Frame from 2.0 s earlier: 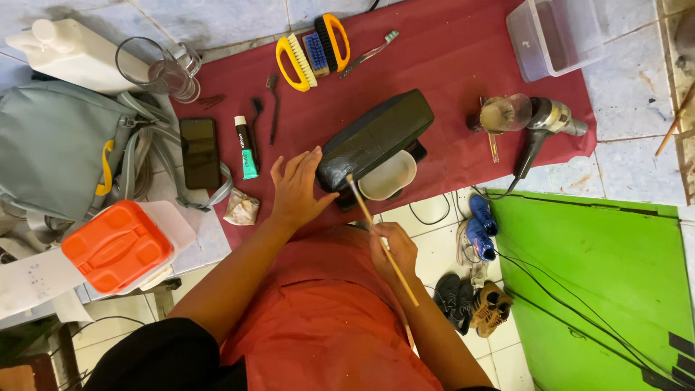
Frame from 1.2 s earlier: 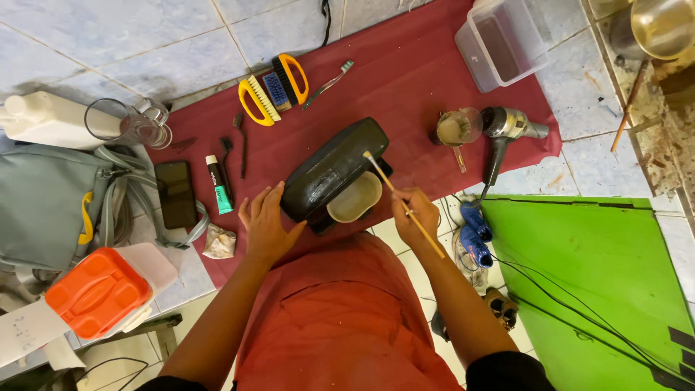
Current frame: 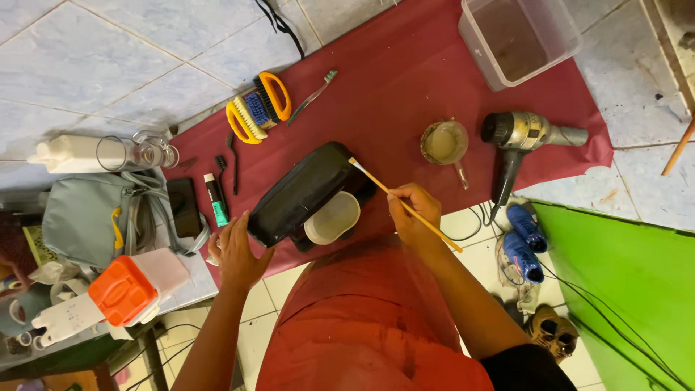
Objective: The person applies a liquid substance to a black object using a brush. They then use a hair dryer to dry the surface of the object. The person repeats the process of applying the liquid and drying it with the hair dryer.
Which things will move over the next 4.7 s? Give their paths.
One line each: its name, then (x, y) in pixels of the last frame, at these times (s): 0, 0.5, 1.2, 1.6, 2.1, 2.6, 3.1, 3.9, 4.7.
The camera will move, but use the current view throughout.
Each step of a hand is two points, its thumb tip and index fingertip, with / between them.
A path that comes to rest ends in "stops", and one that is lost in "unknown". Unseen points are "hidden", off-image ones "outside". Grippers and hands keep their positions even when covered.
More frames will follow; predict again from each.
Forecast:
long wooden paintbrush: (405, 204) (415, 203) (399, 225) (386, 231) (381, 231) (377, 228) (377, 220) (384, 219) (396, 214)
right hand: (392, 196)/(390, 196) (401, 196)/(399, 196) (385, 211)/(385, 213) (375, 220)/(376, 224) (365, 222)/(368, 223) (361, 219)/(364, 220) (359, 213)/(362, 212) (367, 209)/(368, 210) (379, 203)/(380, 207)

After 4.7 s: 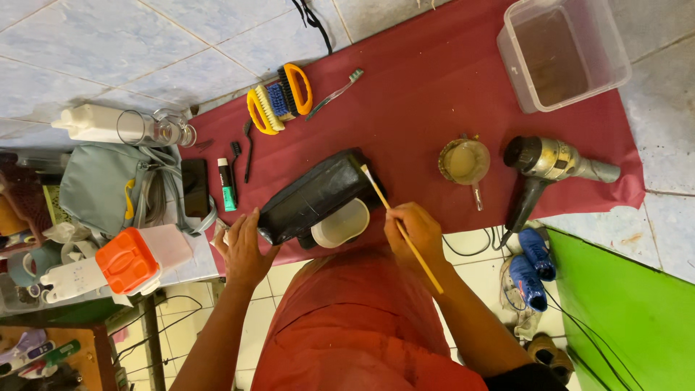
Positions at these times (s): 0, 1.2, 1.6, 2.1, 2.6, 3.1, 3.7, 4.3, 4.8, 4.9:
long wooden paintbrush: (402, 229) (331, 281) (307, 299) (304, 292) (290, 298) (318, 271) (382, 233) (417, 173) (430, 204) (468, 227)
right hand: (386, 216)/(386, 220) (314, 271)/(316, 272) (293, 286)/(293, 288) (292, 281)/(290, 283) (283, 279)/(279, 282) (306, 260)/(303, 260) (368, 223)/(363, 224) (399, 167)/(398, 165) (411, 192)/(410, 192) (440, 201)/(440, 201)

